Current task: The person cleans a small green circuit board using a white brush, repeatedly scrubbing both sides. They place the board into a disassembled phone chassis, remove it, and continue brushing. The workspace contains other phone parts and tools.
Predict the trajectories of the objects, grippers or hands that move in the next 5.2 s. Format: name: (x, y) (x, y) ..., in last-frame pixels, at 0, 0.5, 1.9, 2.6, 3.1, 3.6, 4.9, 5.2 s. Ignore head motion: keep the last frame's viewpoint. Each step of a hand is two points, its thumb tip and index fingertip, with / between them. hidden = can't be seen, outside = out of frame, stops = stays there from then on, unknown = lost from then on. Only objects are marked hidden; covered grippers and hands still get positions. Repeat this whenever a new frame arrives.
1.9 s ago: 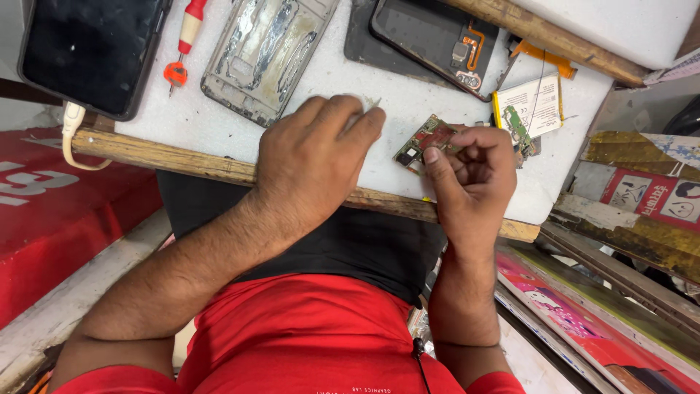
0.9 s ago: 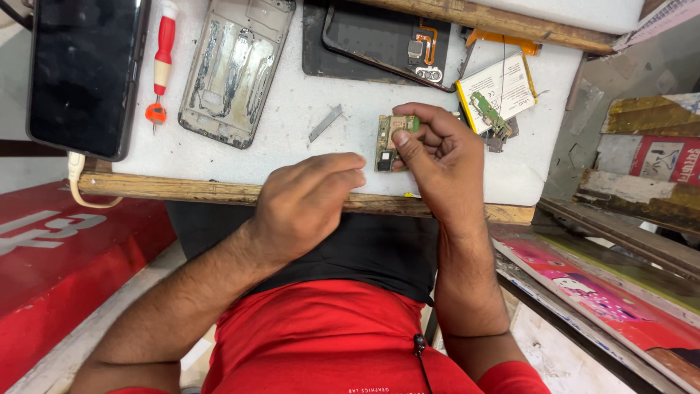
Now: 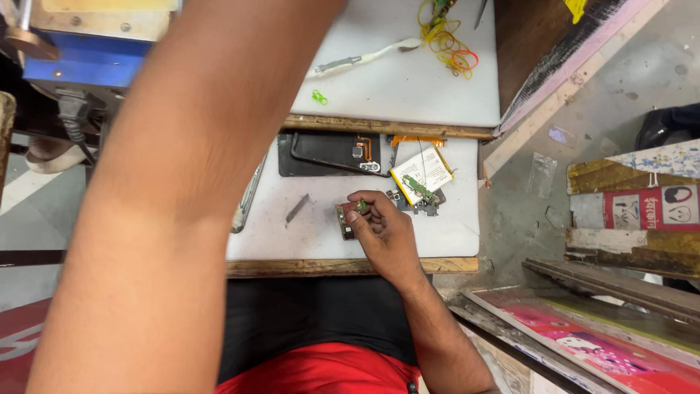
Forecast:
small green circuit board: (351, 218) (356, 220) (388, 222) (381, 225) (386, 228) (383, 229) (380, 234) (394, 231)
white toothbrush: (361, 58) hidden hidden hidden hidden (357, 118) (370, 229) (371, 245)
red and cream screwdriver: (179, 186) (179, 186) (179, 186) (183, 200) hidden hidden (268, 192) (268, 192)
right hand: (351, 217)/(351, 202) (366, 216)/(366, 192) (427, 205)/(388, 191) (422, 205)/(387, 205) (421, 203)/(381, 186) (390, 218)/(381, 181) (408, 214)/(393, 176) (415, 212)/(403, 175)

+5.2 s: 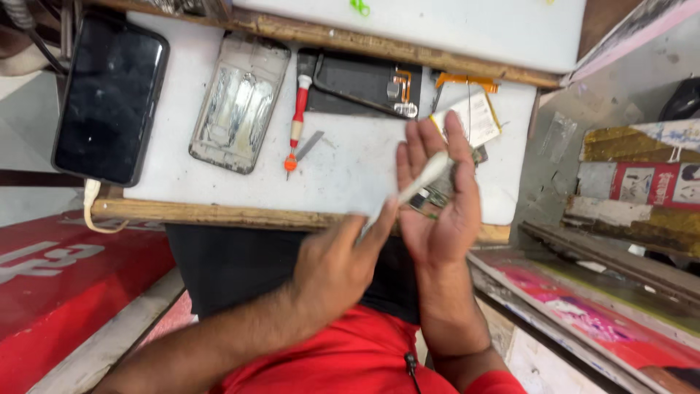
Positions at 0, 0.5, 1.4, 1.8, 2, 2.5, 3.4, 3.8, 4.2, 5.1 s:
small green circuit board: (434, 190) (431, 187) (453, 184) (451, 203) (436, 218) (421, 241) (405, 246) (388, 218) (416, 208) (448, 216)
white toothbrush: (396, 201) (399, 189) (395, 222) (364, 226) (367, 221) (389, 240) (360, 230) (365, 167) (383, 217) (390, 211)
left hand: (371, 240)/(395, 198) (371, 241)/(397, 200) (368, 245)/(392, 205) (363, 258)/(360, 221) (371, 257)/(358, 224) (395, 271)/(382, 239) (380, 256)/(364, 219) (365, 197)/(361, 188) (367, 233)/(396, 204) (376, 248)/(415, 224)
right hand: (466, 170)/(451, 125) (466, 170)/(450, 127) (479, 166)/(466, 122) (496, 182)/(476, 137) (485, 196)/(455, 147) (472, 211)/(440, 161) (459, 229)/(409, 222) (449, 205)/(398, 177) (477, 184)/(435, 160) (526, 190)/(478, 166)

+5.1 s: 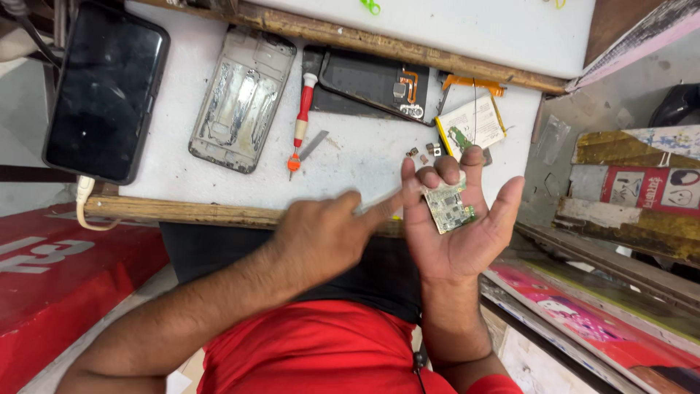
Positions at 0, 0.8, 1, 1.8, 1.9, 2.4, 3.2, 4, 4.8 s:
small green circuit board: (448, 205) (454, 200) (449, 199) (383, 208) (383, 197) (370, 202) (369, 206) (379, 204) (377, 170)
white toothbrush: (388, 199) (393, 194) (389, 208) (166, 109) stops
left hand: (373, 237)/(413, 212) (371, 235)/(414, 207) (364, 238)/(406, 215) (362, 246)/(359, 208) (369, 228)/(373, 187) (345, 220)/(346, 164) (350, 231)/(344, 175) (357, 225)/(371, 204) (342, 192)/(351, 163)
right hand: (529, 178)/(481, 152) (534, 177)/(486, 146) (529, 173)/(481, 145) (401, 184)/(394, 168) (413, 177)/(390, 167) (415, 212)/(404, 167) (404, 218)/(402, 170) (385, 206)/(392, 196) (377, 183)/(384, 150)

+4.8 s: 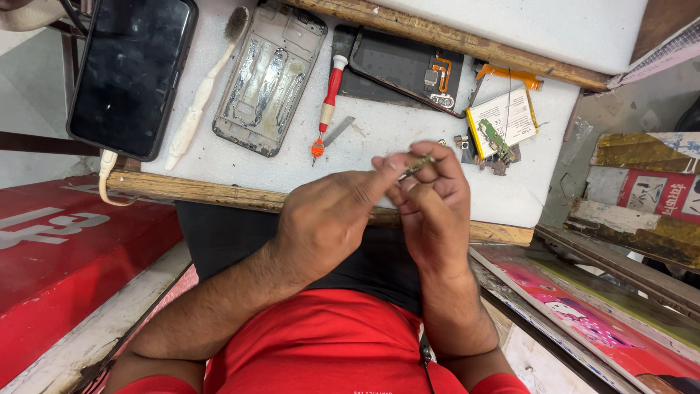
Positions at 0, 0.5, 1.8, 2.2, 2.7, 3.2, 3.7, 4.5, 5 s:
small green circuit board: (413, 169) (384, 164) (379, 175) (380, 178) (381, 185) (382, 182) (357, 158) (354, 166) (363, 187)
left hand: (376, 189)/(394, 160) (370, 188)/(367, 138) (363, 200)/(374, 152) (363, 199)/(374, 150) (364, 208)/(379, 164) (368, 206)/(382, 162) (342, 181)/(337, 128) (339, 189)/(339, 138) (343, 209)/(346, 163)
right hand: (410, 182)/(420, 149) (391, 176)/(397, 165) (383, 190)/(390, 181) (391, 194)/(392, 187) (395, 195)/(396, 194) (393, 193)/(400, 189) (471, 148)/(473, 158) outside unknown

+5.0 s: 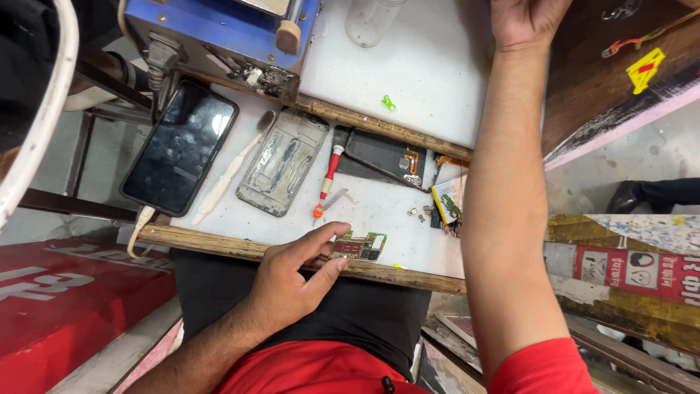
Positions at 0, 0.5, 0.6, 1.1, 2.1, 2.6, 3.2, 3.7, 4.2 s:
small green circuit board: (359, 245) (360, 245) (359, 242) (372, 249) (416, 231) (406, 231) (401, 220) (399, 222) (408, 219)
small clear plastic bottle: (371, 19) (371, 19) (371, 19) hidden hidden hidden (380, 246) (378, 228) hidden
left hand: (342, 264)/(345, 226) (344, 263)/(346, 225) (345, 260)/(345, 222) (356, 271)/(351, 222) (247, 150)/(231, 127) (346, 115)/(337, 83) (384, 268)/(407, 201) (383, 251)/(409, 216) (416, 37)/(386, 22)

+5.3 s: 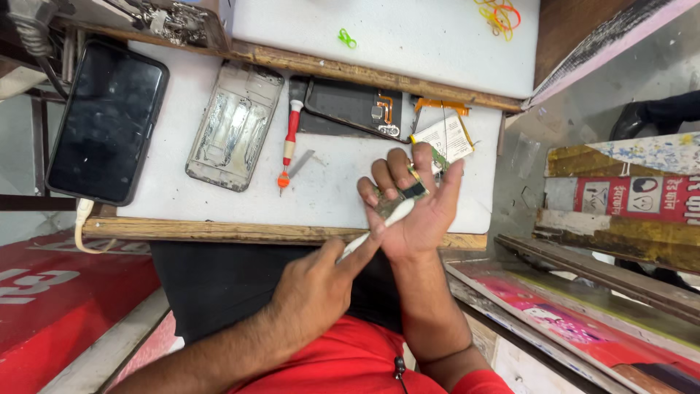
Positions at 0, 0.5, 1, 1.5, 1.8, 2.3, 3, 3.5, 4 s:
small green circuit board: (400, 198) (404, 200) (392, 196) (390, 199) (398, 200) (397, 202) (395, 193) (393, 191) (386, 195)
white toothbrush: (361, 241) (369, 236) (368, 235) (372, 232) (372, 240) (367, 245) (375, 230) (382, 217) (377, 218)
left hand: (345, 267)/(381, 225) (350, 263)/(383, 222) (355, 259)/(383, 217) (362, 251)/(392, 205) (358, 253)/(385, 213) (350, 266)/(382, 221) (363, 267)/(384, 216) (363, 258)/(390, 213) (367, 253)/(394, 209)
right hand: (461, 164)/(420, 170) (461, 171)/(413, 182) (455, 171)/(410, 166) (460, 166)/(401, 161) (466, 165)/(411, 176) (470, 160)/(421, 153) (483, 163)/(433, 138) (485, 169)/(439, 135) (472, 162)/(428, 135)

